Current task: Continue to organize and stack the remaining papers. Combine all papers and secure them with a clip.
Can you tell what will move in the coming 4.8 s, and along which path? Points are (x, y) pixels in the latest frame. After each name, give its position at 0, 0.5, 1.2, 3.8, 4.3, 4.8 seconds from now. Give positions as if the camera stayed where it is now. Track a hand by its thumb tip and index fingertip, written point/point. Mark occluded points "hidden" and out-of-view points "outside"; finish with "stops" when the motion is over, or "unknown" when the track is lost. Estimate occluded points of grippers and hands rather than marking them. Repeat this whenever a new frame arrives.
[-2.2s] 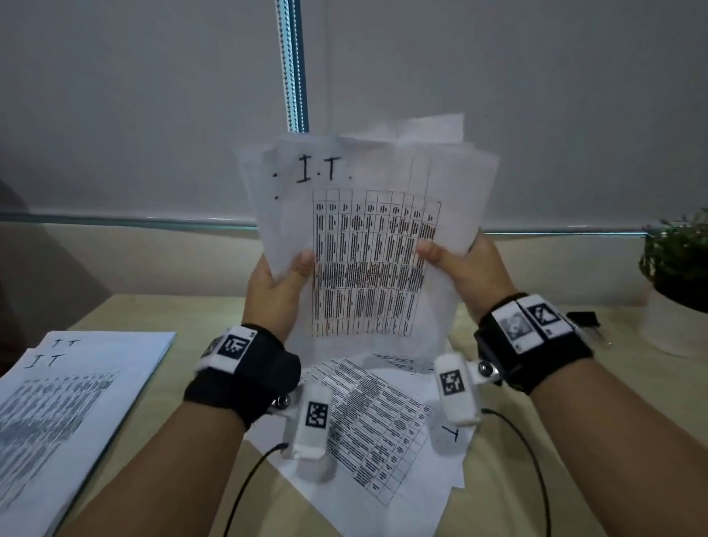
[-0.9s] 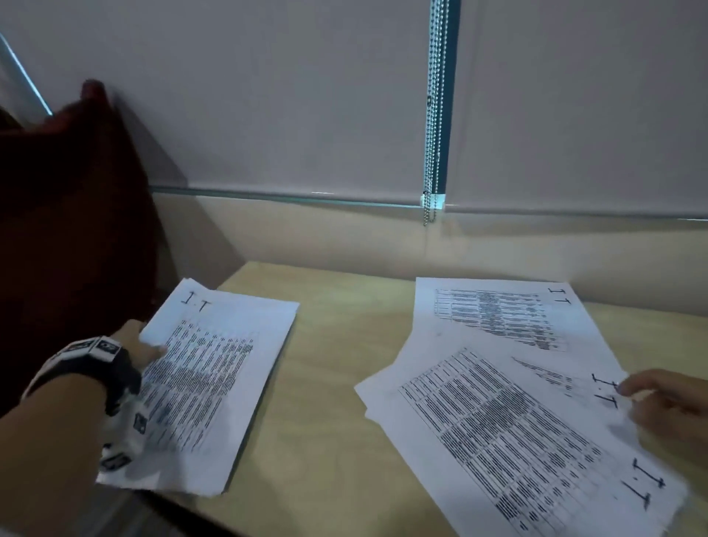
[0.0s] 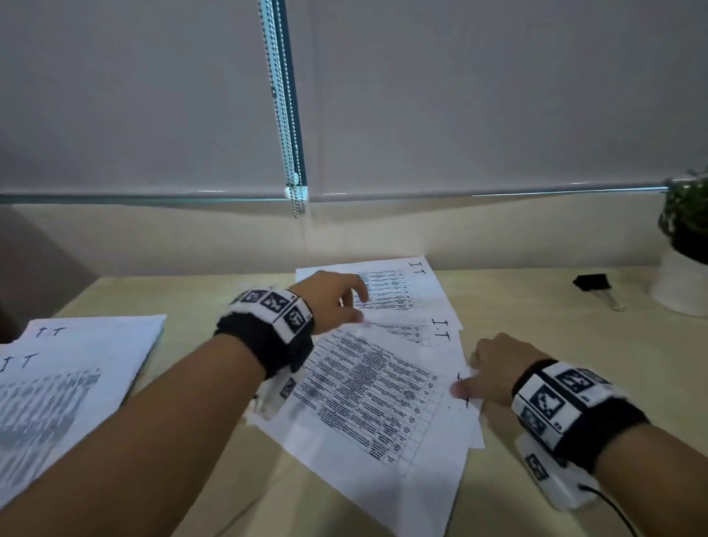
printed sheet marked I.T: (365, 404) (376, 401) (344, 371) hidden hidden hidden
printed sheet marked I.T: (412, 338) (475, 438) (453, 417) hidden hidden hidden
printed sheet marked I.T: (382, 291) (382, 291) (367, 284) hidden hidden hidden
left hand: (365, 314)/(366, 302) (403, 352)/(402, 328) (358, 329)/(364, 302) unknown
right hand: (450, 390)/(477, 369) (437, 333)/(441, 317) (418, 303)/(433, 293) unknown

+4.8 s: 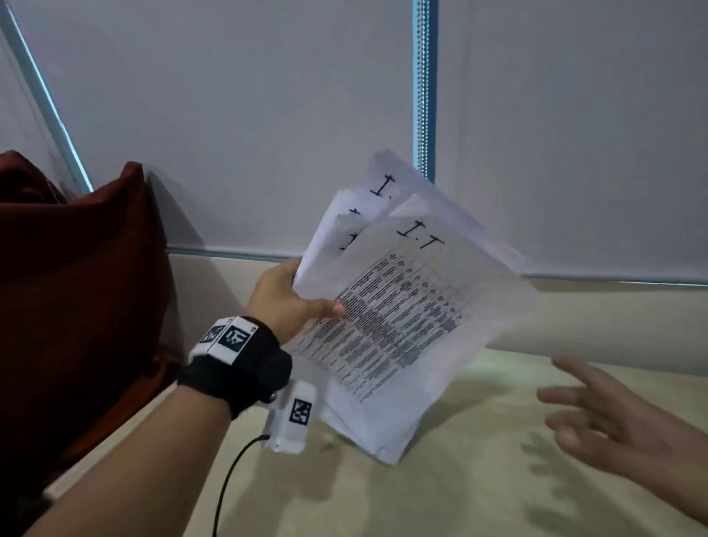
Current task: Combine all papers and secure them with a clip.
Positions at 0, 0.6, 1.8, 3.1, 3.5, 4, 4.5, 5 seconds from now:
thick stack of printed papers: hidden (545, 354) (522, 367) (541, 377) (537, 379) (547, 383) (577, 355) (587, 324)

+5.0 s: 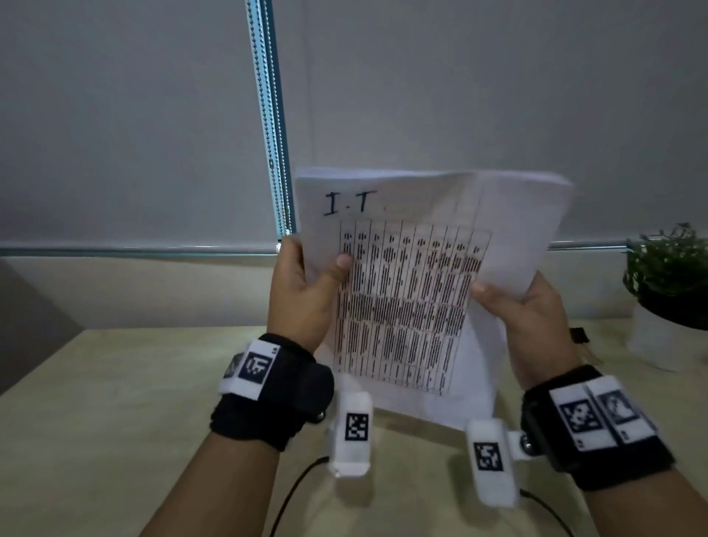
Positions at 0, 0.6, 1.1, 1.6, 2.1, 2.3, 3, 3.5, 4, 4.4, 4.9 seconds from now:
thick stack of printed papers: (412, 297) (407, 337) (416, 366) (424, 299) (420, 343) (421, 350) (430, 344) (436, 319) (428, 334) (428, 347) (423, 359)
black binder clip: (579, 337) (579, 337) (579, 337) (579, 337) (579, 337) (579, 337) (579, 337) (583, 330) (588, 323) (615, 257) (465, 236)
left hand: (348, 259)/(328, 237) (340, 273)/(315, 257) (351, 285)/(344, 270) (364, 267)/(349, 255) (347, 291)/(347, 280) (343, 297)/(348, 284) (347, 276)/(366, 271) (356, 274)/(382, 261) (357, 265)/(370, 266) (365, 269)/(374, 268) (381, 271)/(387, 274)
right hand: (471, 285)/(476, 256) (468, 303)/(503, 271) (479, 308)/(506, 286) (469, 285)/(502, 253) (479, 346)/(490, 308) (483, 348)/(496, 312) (505, 335)/(502, 308) (541, 326)/(554, 313) (583, 304)/(576, 316) (588, 290)/(632, 222) (428, 278)/(434, 204)

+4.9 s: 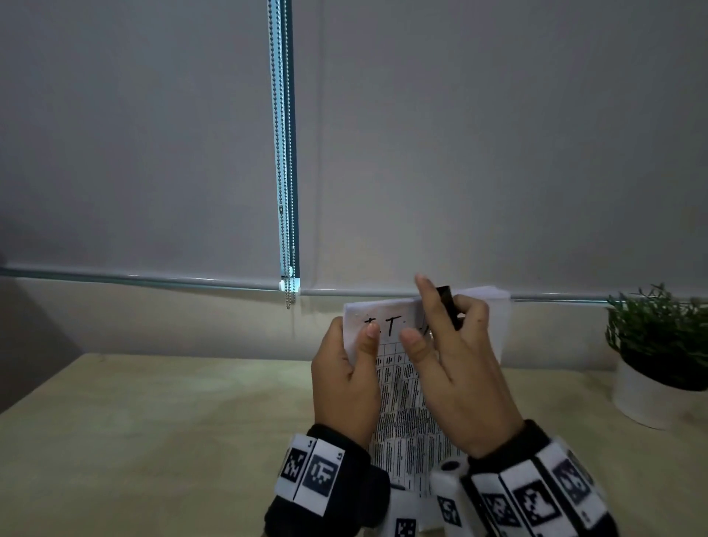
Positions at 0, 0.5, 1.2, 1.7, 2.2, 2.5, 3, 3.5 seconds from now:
thick stack of printed papers: (409, 410) (414, 411) (424, 425) (430, 413) (438, 411) (450, 413) (462, 419) (463, 422)
black binder clip: (446, 307) (444, 324) (427, 356) (458, 330) (459, 319) (453, 296) (459, 317) (451, 311)
left hand: (374, 324)/(380, 326) (392, 327)/(394, 330) (394, 323)/(397, 329) (383, 323)/(389, 323) (394, 324)/(399, 327) (402, 326)/(407, 323) (411, 329)/(422, 326) (404, 313)/(411, 307)
right hand: (415, 337)/(423, 269) (409, 323)/(431, 297) (433, 339)/(401, 325) (446, 345)/(467, 276) (443, 348)/(463, 300) (446, 324)/(452, 274) (487, 334)/(447, 275) (444, 392)/(396, 304)

